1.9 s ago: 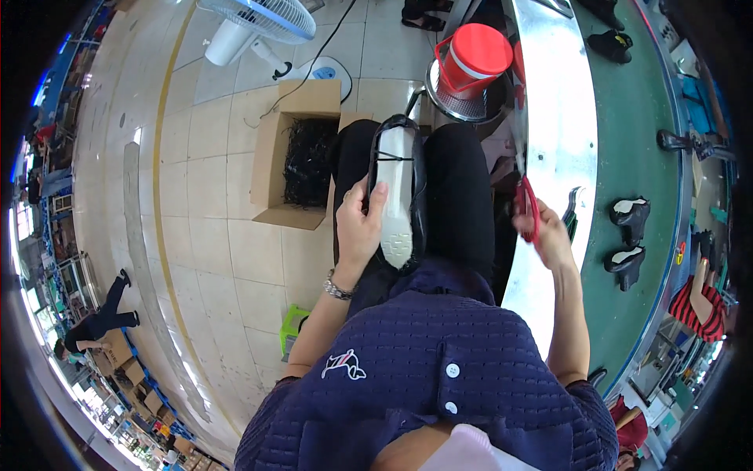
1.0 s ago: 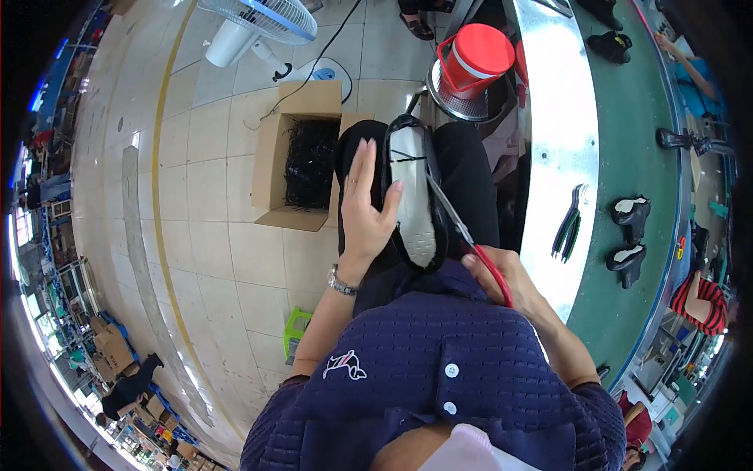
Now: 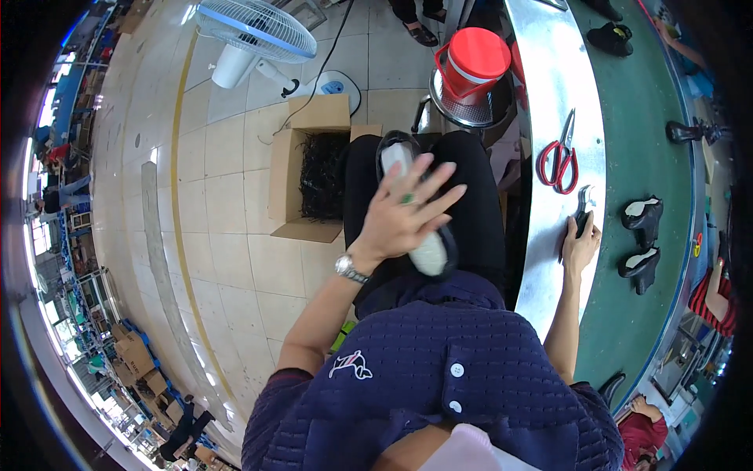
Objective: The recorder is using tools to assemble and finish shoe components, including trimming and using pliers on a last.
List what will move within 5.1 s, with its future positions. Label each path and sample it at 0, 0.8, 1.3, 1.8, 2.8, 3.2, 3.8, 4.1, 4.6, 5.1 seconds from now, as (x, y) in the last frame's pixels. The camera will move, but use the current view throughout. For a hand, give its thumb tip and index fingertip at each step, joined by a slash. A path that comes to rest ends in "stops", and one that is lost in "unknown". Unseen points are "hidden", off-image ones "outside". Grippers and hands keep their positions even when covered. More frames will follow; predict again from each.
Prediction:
green-handled lasting pliers: (582, 212) (558, 153) (526, 139) (508, 98) (489, 106) (465, 98) (441, 100) (433, 100) (416, 107) (403, 105)
black ankle boot on a last: (414, 203) (455, 122) (464, 138) (451, 133) (456, 129) (450, 130) (450, 127) (446, 126) (445, 125) (437, 148)
left hand: (437, 211)/(438, 172) (458, 78)/(441, 83) (462, 167)/(460, 118) (461, 160)/(461, 120) (461, 156)/(460, 122) (466, 158)/(457, 125) (436, 157)/(432, 126) (435, 159)/(424, 122) (419, 161)/(408, 122) (415, 181)/(391, 114)
right hand: (573, 219)/(594, 213) (519, 168)/(518, 131) (502, 173)/(500, 135) (499, 136)/(498, 91) (490, 144)/(481, 101) (483, 146)/(480, 98) (471, 152)/(461, 97) (465, 157)/(456, 102) (447, 153)/(439, 101) (499, 147)/(497, 110)

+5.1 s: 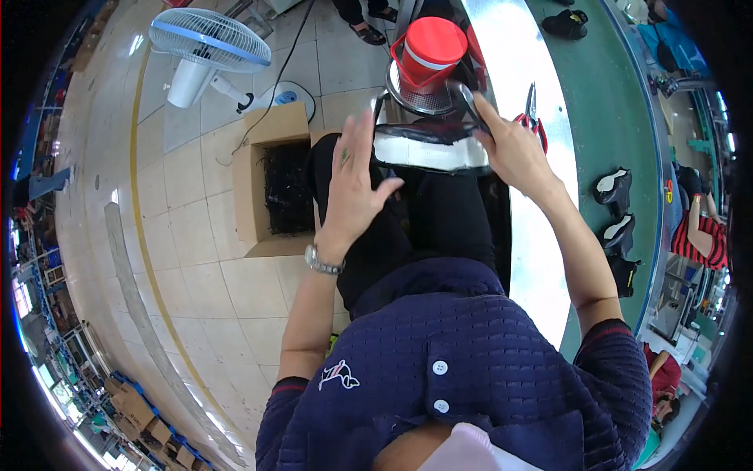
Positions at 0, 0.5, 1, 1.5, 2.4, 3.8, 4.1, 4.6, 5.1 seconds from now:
green-handled lasting pliers: (473, 112) (405, 200) (392, 220) (405, 224) (354, 182) (372, 222) (381, 218) (374, 234) (418, 254)
black ankle boot on a last: (429, 147) (373, 198) (394, 201) (395, 199) (386, 207) (398, 193) (405, 203) (401, 201) (404, 208)
left hand: (401, 183)/(373, 117) (348, 207)/(346, 205) (377, 229)/(366, 210) (378, 188)/(379, 165) (385, 198)/(378, 169) (387, 214)/(375, 186) (404, 228)/(381, 187) (403, 259)/(385, 202) (374, 238)/(386, 209)
right hand: (482, 139)/(476, 103) (433, 224)/(406, 183) (433, 236)/(384, 207) (433, 235)/(394, 208) (398, 193)/(350, 160) (423, 238)/(370, 209) (425, 227)/(374, 198) (421, 241)/(370, 217) (456, 248)/(398, 258)

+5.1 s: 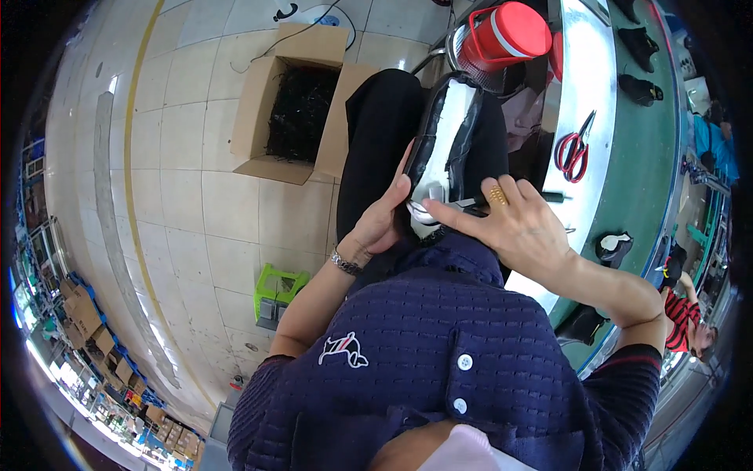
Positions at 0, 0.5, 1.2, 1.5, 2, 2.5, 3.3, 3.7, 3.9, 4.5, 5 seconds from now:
green-handled lasting pliers: (453, 206) (414, 194) (411, 224) (396, 234) (414, 180) (454, 87) (512, 239) (507, 251) (502, 242) (554, 215) (557, 223)
black ankle boot on a last: (444, 155) (444, 156) (444, 159) (439, 154) (437, 153) (428, 165) (476, 178) (472, 196) (465, 198) (463, 176) (574, 190)
left hand: (406, 174)/(420, 151) (435, 204)/(412, 140) (445, 233)/(414, 139) (444, 229)/(406, 132) (436, 236)/(410, 157) (436, 145)/(424, 121) (473, 184)/(462, 134) (491, 178)/(474, 162) (484, 178)/(470, 164) (446, 127)/(458, 131) (532, 94)/(561, 137)
right hand: (491, 214)/(432, 203) (468, 203)/(415, 168) (462, 234)/(404, 220) (459, 229)/(404, 212) (461, 202)/(424, 151) (487, 119)/(464, 70) (501, 229)/(482, 250) (488, 246)/(504, 280) (482, 245)/(514, 271) (542, 221)/(546, 220) (558, 237)/(587, 189)

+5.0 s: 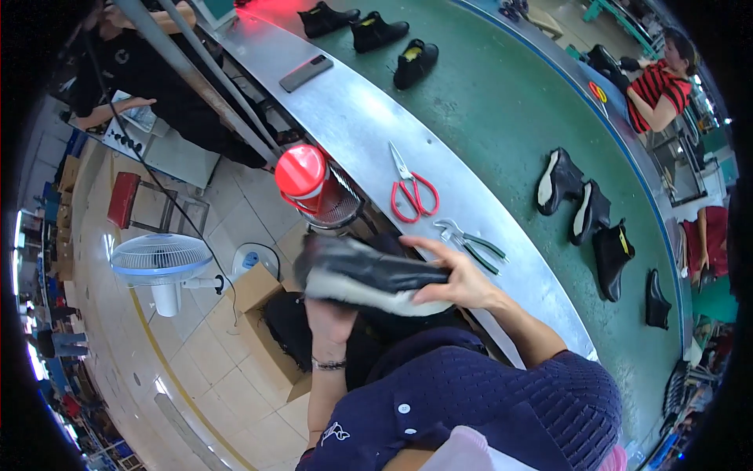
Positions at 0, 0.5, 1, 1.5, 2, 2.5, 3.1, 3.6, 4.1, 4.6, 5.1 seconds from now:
green-handled lasting pliers: (467, 243) (467, 243) (467, 243) (467, 243) (467, 243) (465, 232) (314, 309) (287, 308) (289, 313) (222, 313) (250, 326)
black ankle boot on a last: (371, 278) (496, 121) (516, 152) stops
black ankle boot on a last: (415, 64) (415, 64) (419, 65) (395, 161) (330, 313) (313, 351) (333, 326) (332, 323) (325, 329) stops
black zip tie: hidden hidden hidden hidden hidden (298, 357) (314, 309) (316, 314) (310, 320) stops
left hand: (294, 268)/(347, 245) (307, 305)/(327, 290) (323, 319)/(335, 307) (358, 289)/(320, 240) (366, 353)/(304, 306) (301, 362)/(307, 348) (305, 318)/(295, 301) (296, 299)/(291, 286) (294, 311)/(284, 298) (303, 319)/(290, 300) (285, 312)/(276, 306)
right hand: (415, 301)/(405, 238) (475, 132)/(482, 127) (411, 71)/(418, 69) (392, 75)/(394, 86) (383, 210)/(379, 195) (470, 237)/(474, 218) (342, 314)/(330, 277) (315, 313)/(316, 277) (342, 317)/(316, 286) (300, 302)/(258, 267) (317, 304)/(274, 283)

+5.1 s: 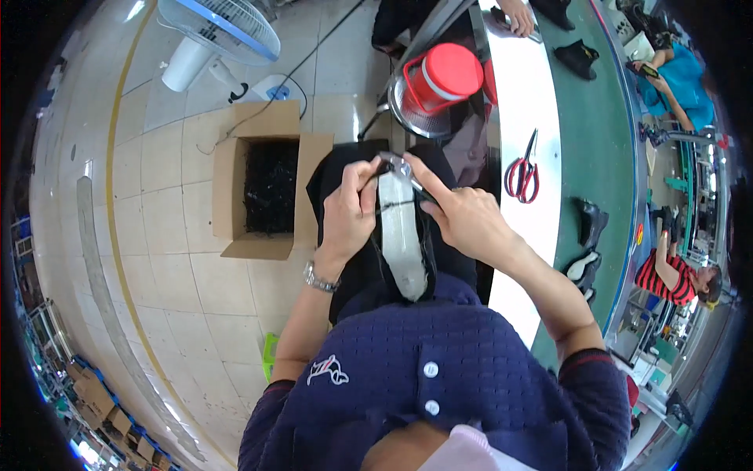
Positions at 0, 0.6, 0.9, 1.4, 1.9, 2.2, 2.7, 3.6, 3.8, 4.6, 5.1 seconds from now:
red-handled scissors: (525, 167) (525, 167) (525, 167) (525, 167) (525, 167) (525, 167) (525, 167) (518, 210) (484, 266) (540, 211) (532, 150)
green-handled lasting pliers: (412, 181) (491, 195) (504, 231) (473, 258) (480, 293) (485, 286) (543, 238) (557, 252) stops
black ankle boot on a last: (402, 231) (397, 220) (403, 213) (396, 245) (402, 240) (402, 238) (422, 200) (377, 216) (386, 216) (386, 217) (379, 217)
black zip tie: (398, 204) (393, 198) (417, 233) hidden hidden hidden hidden (378, 185) (383, 190) (378, 194) (228, 198)
left hand: (371, 177)/(370, 164) (397, 222)/(378, 192) (432, 263)/(399, 200) (420, 235)/(414, 199) (427, 218)/(419, 210) (431, 215)/(419, 202) (434, 263)/(423, 201) (399, 216)/(377, 192) (392, 213)/(376, 192) (375, 198)/(373, 193) (241, 200)/(217, 191)
right hand: (431, 200)/(414, 146) (466, 210)/(484, 152) (458, 250)/(459, 201) (442, 294)/(446, 247) (460, 283)/(453, 289) (458, 276)/(468, 286) (530, 245)/(537, 227) (514, 225)/(493, 216) (500, 272)/(456, 276) (509, 204)/(504, 214) (530, 166)/(541, 157)

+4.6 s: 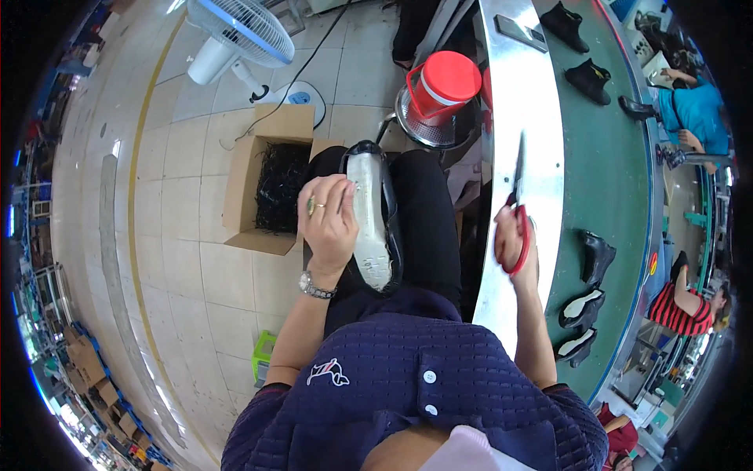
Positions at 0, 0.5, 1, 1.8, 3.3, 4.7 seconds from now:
red-handled scissors: (518, 210) (528, 159) (536, 155) stops
green-handled lasting pliers: (528, 251) (528, 251) (540, 240) (522, 170) (392, 158) (399, 137)
black ankle boot on a last: (372, 218) (365, 217) (421, 177) (417, 152) (430, 159) (433, 156)
black zip tie: (351, 184) (225, 179) hidden hidden hidden hidden
left hand: (347, 188)/(346, 182) (236, 182)/(217, 172) (444, 170)/(438, 144) (430, 171)/(428, 124) (436, 174)/(437, 139) (408, 178)/(414, 144)
right hand: (497, 211)/(493, 224) (533, 182)/(546, 174) (527, 246)/(541, 239) (475, 174)/(465, 135) (477, 162)/(479, 119) (462, 175)/(456, 126)

